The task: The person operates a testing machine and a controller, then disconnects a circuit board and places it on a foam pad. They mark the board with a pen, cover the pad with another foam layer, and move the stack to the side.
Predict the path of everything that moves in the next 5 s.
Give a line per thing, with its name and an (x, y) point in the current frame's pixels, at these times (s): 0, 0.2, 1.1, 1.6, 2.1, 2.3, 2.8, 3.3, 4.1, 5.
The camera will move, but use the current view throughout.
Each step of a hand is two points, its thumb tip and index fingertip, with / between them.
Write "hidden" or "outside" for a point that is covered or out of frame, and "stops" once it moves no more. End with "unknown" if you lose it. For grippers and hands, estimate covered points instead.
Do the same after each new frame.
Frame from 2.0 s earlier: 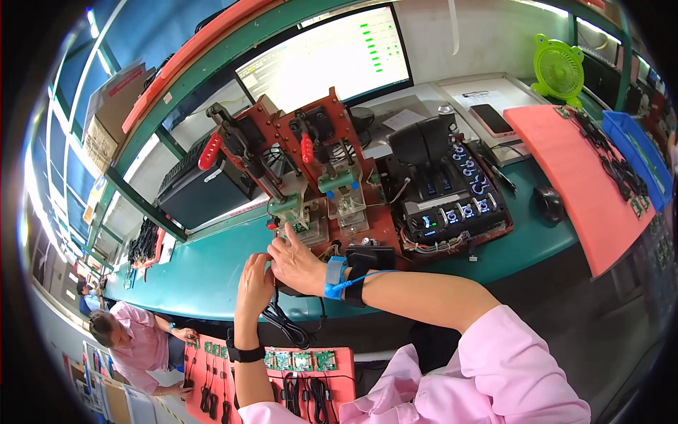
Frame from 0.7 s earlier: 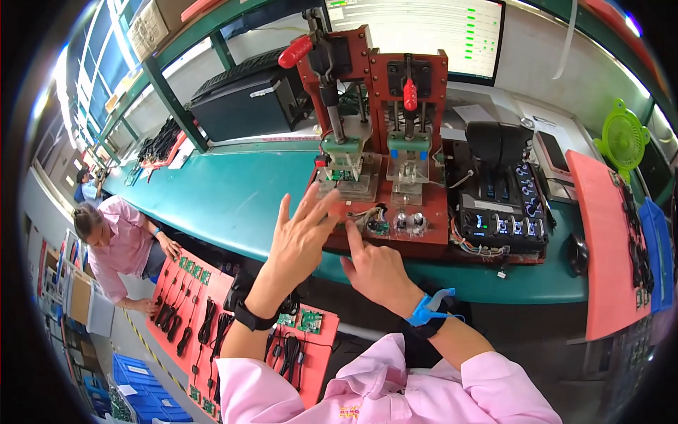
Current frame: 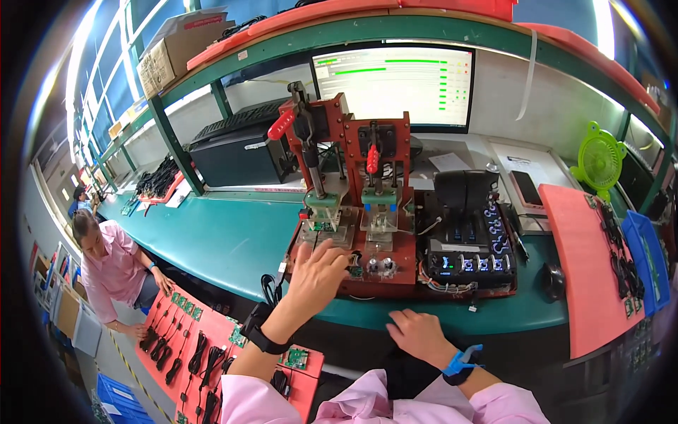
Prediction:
left hand: (341, 274)/(345, 262) (347, 266)/(348, 260) (318, 276)/(326, 257) (316, 283)/(325, 260) (349, 306)/(350, 268) (383, 296)/(372, 260) (373, 299)/(369, 265) (367, 300)/(365, 261) (377, 293)/(377, 268) (415, 311)/(406, 318)
right hand: (393, 327)/(395, 319) (409, 315)/(411, 315) (377, 313)/(378, 297) (362, 310)/(362, 275) (377, 324)/(373, 293) (406, 337)/(403, 319) (428, 325)/(428, 320) (427, 329)/(425, 324) (425, 330)/(424, 325) (457, 409)/(459, 403)

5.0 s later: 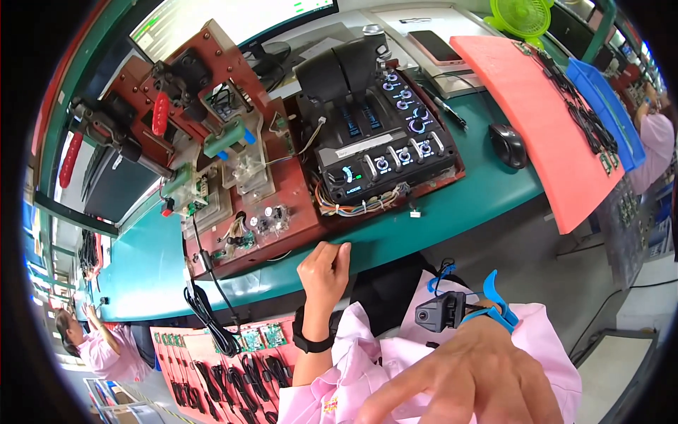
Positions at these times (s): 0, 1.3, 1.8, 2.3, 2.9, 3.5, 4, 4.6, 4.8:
right hand: outside (356, 181)/(363, 176) (393, 177)/(396, 165) (412, 162)/(415, 153) (422, 123)/(424, 118) (410, 119)/(425, 120) (420, 126)/(416, 117) (417, 114)/(423, 107) (419, 117)/(416, 107)

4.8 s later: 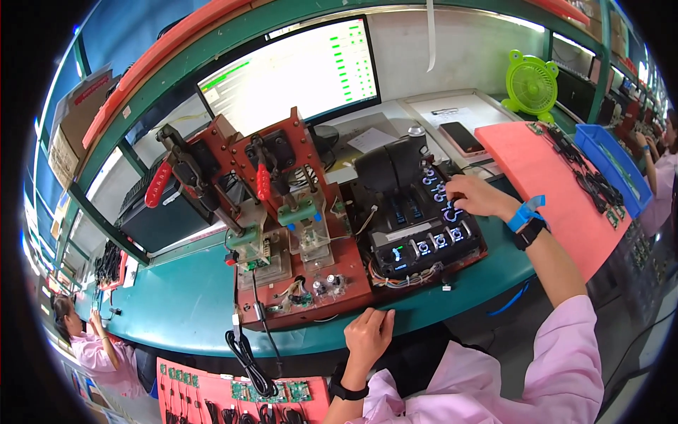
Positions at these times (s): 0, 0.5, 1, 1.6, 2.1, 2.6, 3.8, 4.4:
black throttle lever: (374, 170) (374, 170) (374, 170) (374, 170) (374, 170) (374, 170) (383, 185) (379, 170)
right hand: (456, 204)/(454, 195) (444, 188)/(446, 183) (430, 180)/(431, 176) (430, 166)/(434, 163) (444, 200)/(450, 195) (414, 174)/(422, 159) (384, 258)/(373, 201) (362, 158)/(374, 123)

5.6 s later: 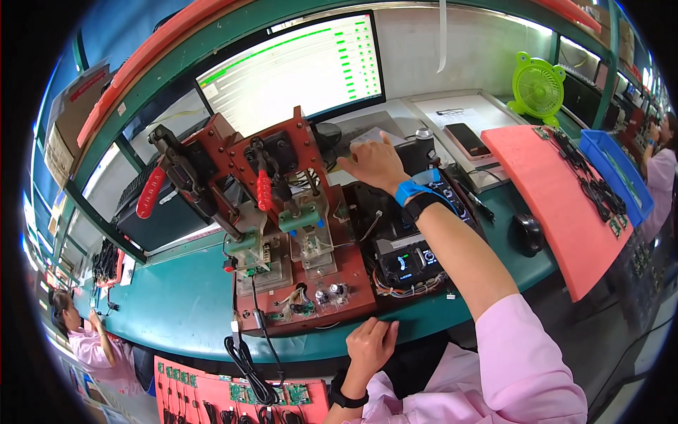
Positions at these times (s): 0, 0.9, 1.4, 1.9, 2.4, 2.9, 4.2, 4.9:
black computer mouse: (528, 234) (528, 234) (528, 234) (528, 234) (521, 229) (524, 231) (510, 232) (503, 241)
left hand: (395, 323)/(388, 331) (392, 324)/(385, 333) (391, 322)/(384, 331) (392, 317)/(384, 326) (387, 318)/(379, 328) (384, 359)/(380, 357) (401, 343)/(401, 343) (407, 323)/(404, 325)
right hand: (340, 166)/(356, 161) (340, 168)/(357, 167) (340, 170)/(356, 166) (366, 132)/(378, 141) (514, 240)/(522, 219) (519, 234)/(522, 218) (506, 243)/(508, 224) (501, 252)/(499, 233)

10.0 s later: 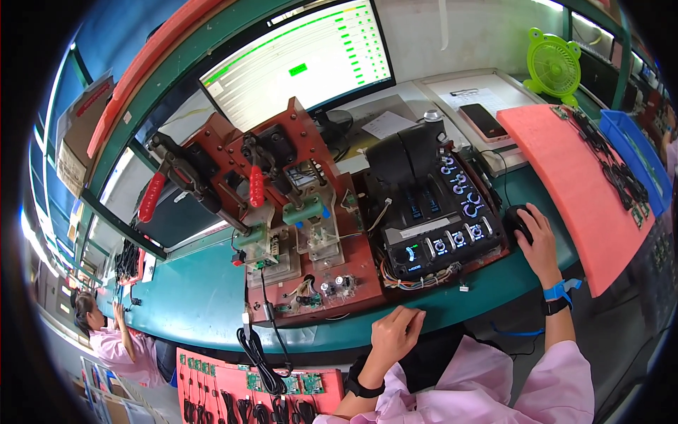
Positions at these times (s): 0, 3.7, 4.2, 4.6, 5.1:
coiled black USB cable with circuit board: (261, 360) (261, 360) (261, 360) (268, 369) (345, 383)
black computer mouse: (518, 225) (515, 225) (513, 222) (511, 262) (511, 262)
left hand: (422, 313)/(419, 315) (422, 315)/(419, 316) (325, 341)/(324, 348) (255, 328)/(245, 339) (297, 383)/(283, 375)
right hand: (521, 233)/(522, 212) (520, 233)/(519, 212) (523, 224)/(524, 208) (427, 321)/(425, 324) (346, 372)/(332, 367)

